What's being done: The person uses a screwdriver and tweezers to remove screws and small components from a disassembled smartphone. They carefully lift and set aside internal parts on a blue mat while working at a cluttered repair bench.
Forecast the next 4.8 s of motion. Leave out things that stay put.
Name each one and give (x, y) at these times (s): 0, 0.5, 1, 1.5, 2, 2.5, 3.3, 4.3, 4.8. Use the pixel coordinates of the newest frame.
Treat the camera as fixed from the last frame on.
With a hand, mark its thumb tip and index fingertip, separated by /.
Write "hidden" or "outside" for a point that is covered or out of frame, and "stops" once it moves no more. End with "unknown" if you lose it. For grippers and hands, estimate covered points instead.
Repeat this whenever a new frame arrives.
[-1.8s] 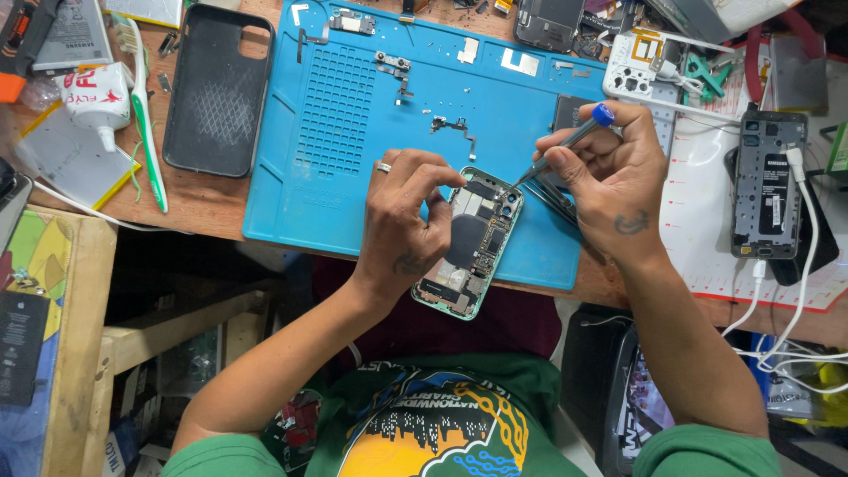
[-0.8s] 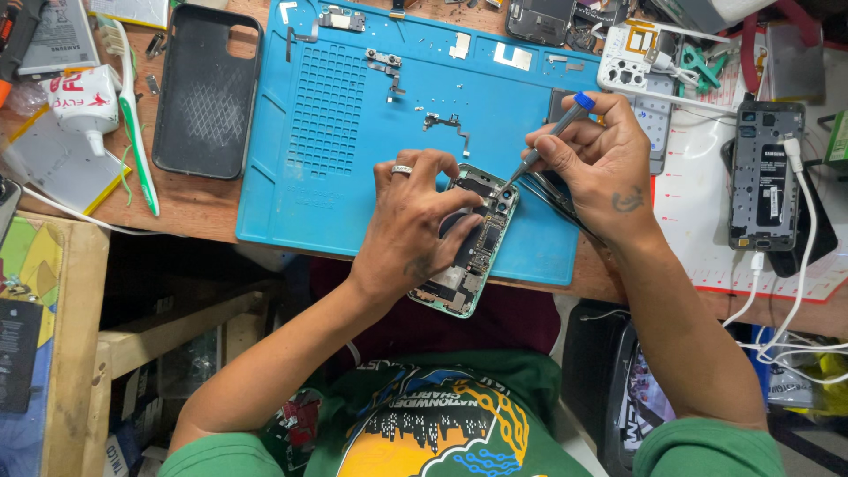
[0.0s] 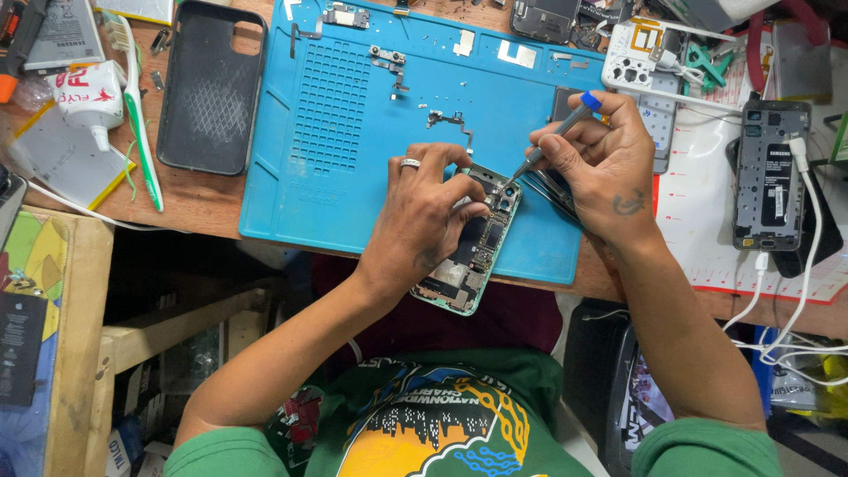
blue-capped precision screwdriver: (553, 138) (569, 139) (585, 133) (586, 135) (585, 134) (574, 141) (560, 148) (557, 145) (551, 151)
left hand: (484, 209)/(476, 199) (486, 195)/(478, 189) (459, 174)/(449, 175) (437, 175)/(432, 177) (432, 179)/(424, 183) (440, 188)/(428, 179) (483, 212)/(480, 198) (483, 221)/(479, 194) (493, 237)/(476, 188)
right hand: (548, 136)/(573, 102) (564, 137)/(599, 108) (583, 129)/(619, 107) (584, 129)/(622, 106) (581, 130)/(620, 106) (564, 144)/(602, 111) (549, 150)/(585, 112) (550, 145)/(582, 106) (551, 146)/(576, 109)

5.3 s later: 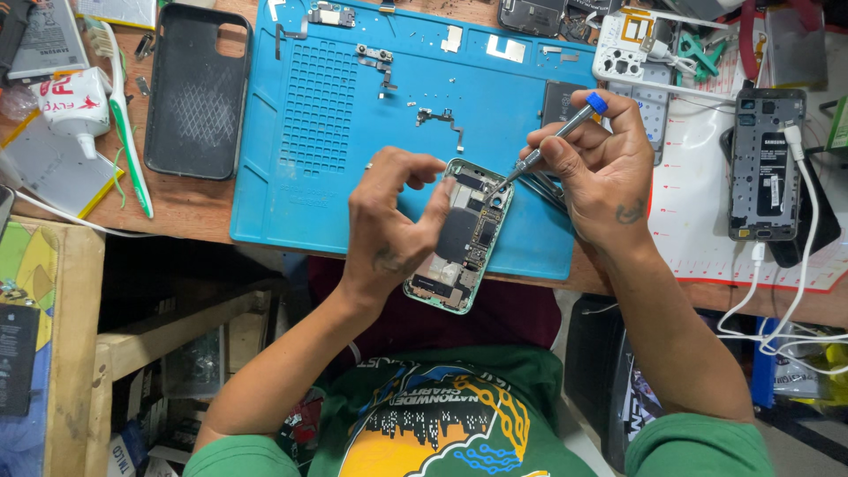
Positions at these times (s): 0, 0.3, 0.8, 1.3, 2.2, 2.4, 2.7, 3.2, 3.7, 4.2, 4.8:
blue-capped precision screwdriver: (550, 143) (551, 143) (546, 147) (547, 146) (549, 150) (540, 151) (552, 136) (546, 141) (537, 147) (541, 145) (527, 138)
left hand: (449, 185)/(440, 171) (427, 173)/(420, 130) (412, 165)/(434, 135) (400, 162)/(417, 137) (433, 162)/(421, 122) (428, 160)/(422, 121) (454, 201)/(449, 162) (470, 223)/(464, 200) (482, 224)/(458, 193) (457, 194)/(446, 159) (448, 186)/(440, 160)
right hand: (549, 140)/(575, 100) (550, 140)/(577, 101) (542, 143)/(570, 104) (546, 142)/(574, 103) (544, 147)/(574, 106) (534, 152)/(566, 107) (539, 139)/(578, 105) (537, 142)/(571, 101) (534, 145)/(561, 105) (541, 141)/(572, 105) (531, 133)/(562, 95)

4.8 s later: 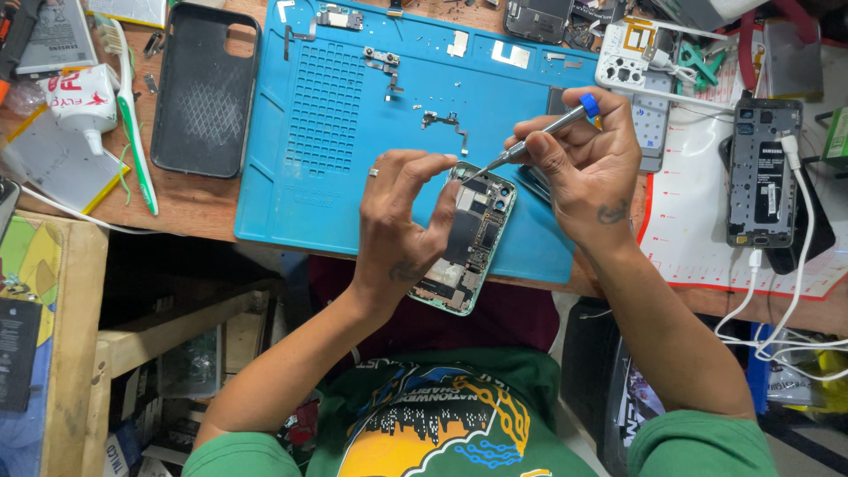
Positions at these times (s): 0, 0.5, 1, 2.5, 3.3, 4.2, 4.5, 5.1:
blue-capped precision screwdriver: (533, 140) (562, 132) (558, 137) (560, 139) (557, 138) (554, 142) (551, 146) (564, 148)
left hand: (455, 185)/(448, 160) (422, 175)/(424, 141) (437, 162)/(437, 126) (421, 162)/(424, 158) (437, 157)/(419, 105) (455, 176)/(444, 174) (461, 180)/(453, 173) (449, 159)/(438, 121)
right hand: (536, 135)/(567, 99) (566, 128)/(600, 94) (559, 135)/(595, 99) (557, 136)/(592, 101) (556, 137)/(590, 103) (553, 140)/(589, 103) (549, 143)/(586, 105) (552, 150)/(596, 109)

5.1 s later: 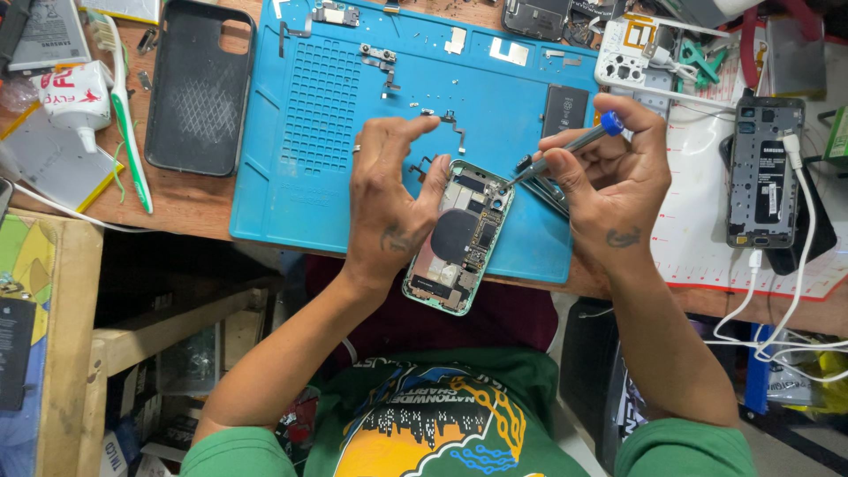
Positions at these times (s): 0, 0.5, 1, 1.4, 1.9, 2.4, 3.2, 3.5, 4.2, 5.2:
blue-capped precision screwdriver: (563, 151) (576, 142) (588, 160) (605, 168) stops
metal tweezers: (549, 200) (549, 200) (549, 200) (537, 195) (542, 197) (547, 191) (521, 212) (518, 213) (528, 209) (538, 210)
left hand: (446, 161)/(436, 122) (433, 174)/(449, 166) (456, 188)/(464, 175) (446, 176)/(452, 157) (454, 192)/(456, 178) (450, 189)/(454, 178) (458, 202)/(460, 190) (457, 205)/(460, 191) (472, 222)/(474, 214) (469, 223)/(472, 217)
right hand: (550, 152)/(596, 111) (564, 162)/(589, 107) (581, 172)/(596, 135) (550, 217)/(567, 192) (555, 210)/(562, 183) (572, 199)/(571, 183) (557, 227)/(535, 209) (554, 229)/(533, 209) (567, 229)/(541, 208) (571, 233)/(555, 212)

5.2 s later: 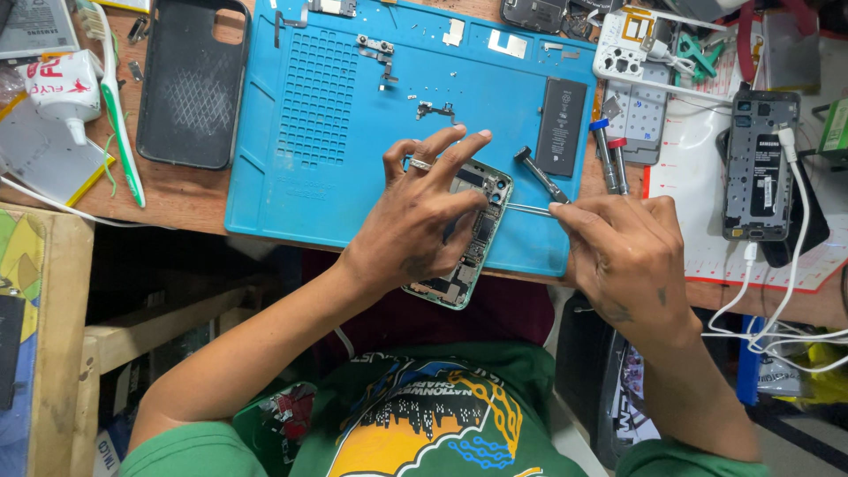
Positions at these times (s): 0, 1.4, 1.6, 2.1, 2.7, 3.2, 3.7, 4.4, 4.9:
metal tweezers: (541, 211) (530, 241) (532, 242) (531, 241) (530, 242) (534, 238) (534, 237) (526, 240) (498, 241)
left hand: (468, 221)/(472, 215) (466, 234)/(486, 170) (467, 234)/(488, 175) (480, 245)/(476, 178) (479, 220)/(479, 181) (484, 217)/(487, 179) (466, 248)/(476, 207) (446, 293)/(468, 266) (436, 300)/(467, 266)
right hand: (572, 232)/(556, 211) (532, 249)/(521, 237) (532, 248)/(521, 238) (531, 249)/(521, 239) (532, 250)/(522, 238) (536, 245)/(523, 235) (536, 243)/(524, 233) (570, 267)/(542, 239) (537, 254)/(520, 239)

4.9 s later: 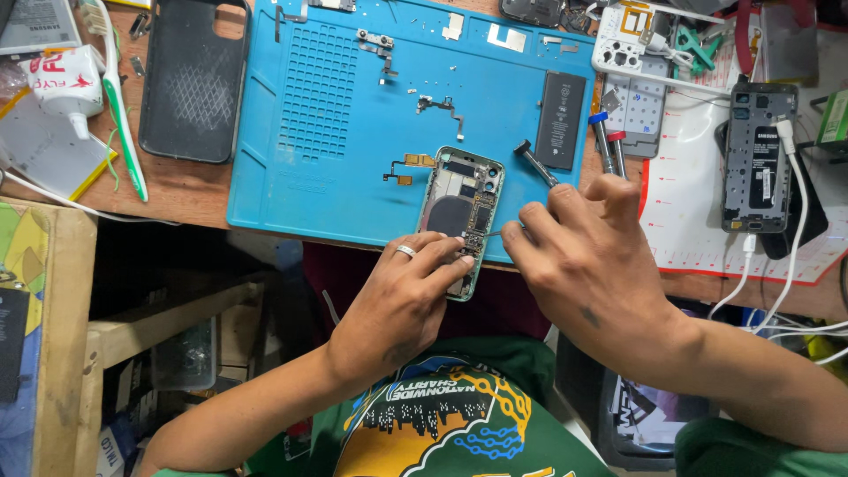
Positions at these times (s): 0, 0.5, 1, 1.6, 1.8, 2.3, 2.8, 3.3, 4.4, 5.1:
metal tweezers: (501, 235) (512, 232) (524, 230) (509, 241) (508, 245) (510, 243) (515, 243) (532, 236) (544, 210) (535, 195)
left hand: (438, 294)/(469, 260) (437, 296)/(468, 258) (444, 290)/(467, 256) (442, 294)/(467, 262) (444, 293)/(467, 262) (449, 289)/(466, 260) (483, 312)/(474, 244) (476, 307)/(477, 238) (481, 304)/(474, 236) (467, 303)/(466, 224)
right hand: (540, 248)/(524, 233) (550, 242)/(522, 228) (539, 235)/(537, 225) (545, 251)/(518, 234) (544, 257)/(516, 239) (540, 257)/(520, 237) (538, 251)/(523, 242) (553, 245)/(548, 230) (562, 226)/(565, 215) (543, 206)/(550, 200)

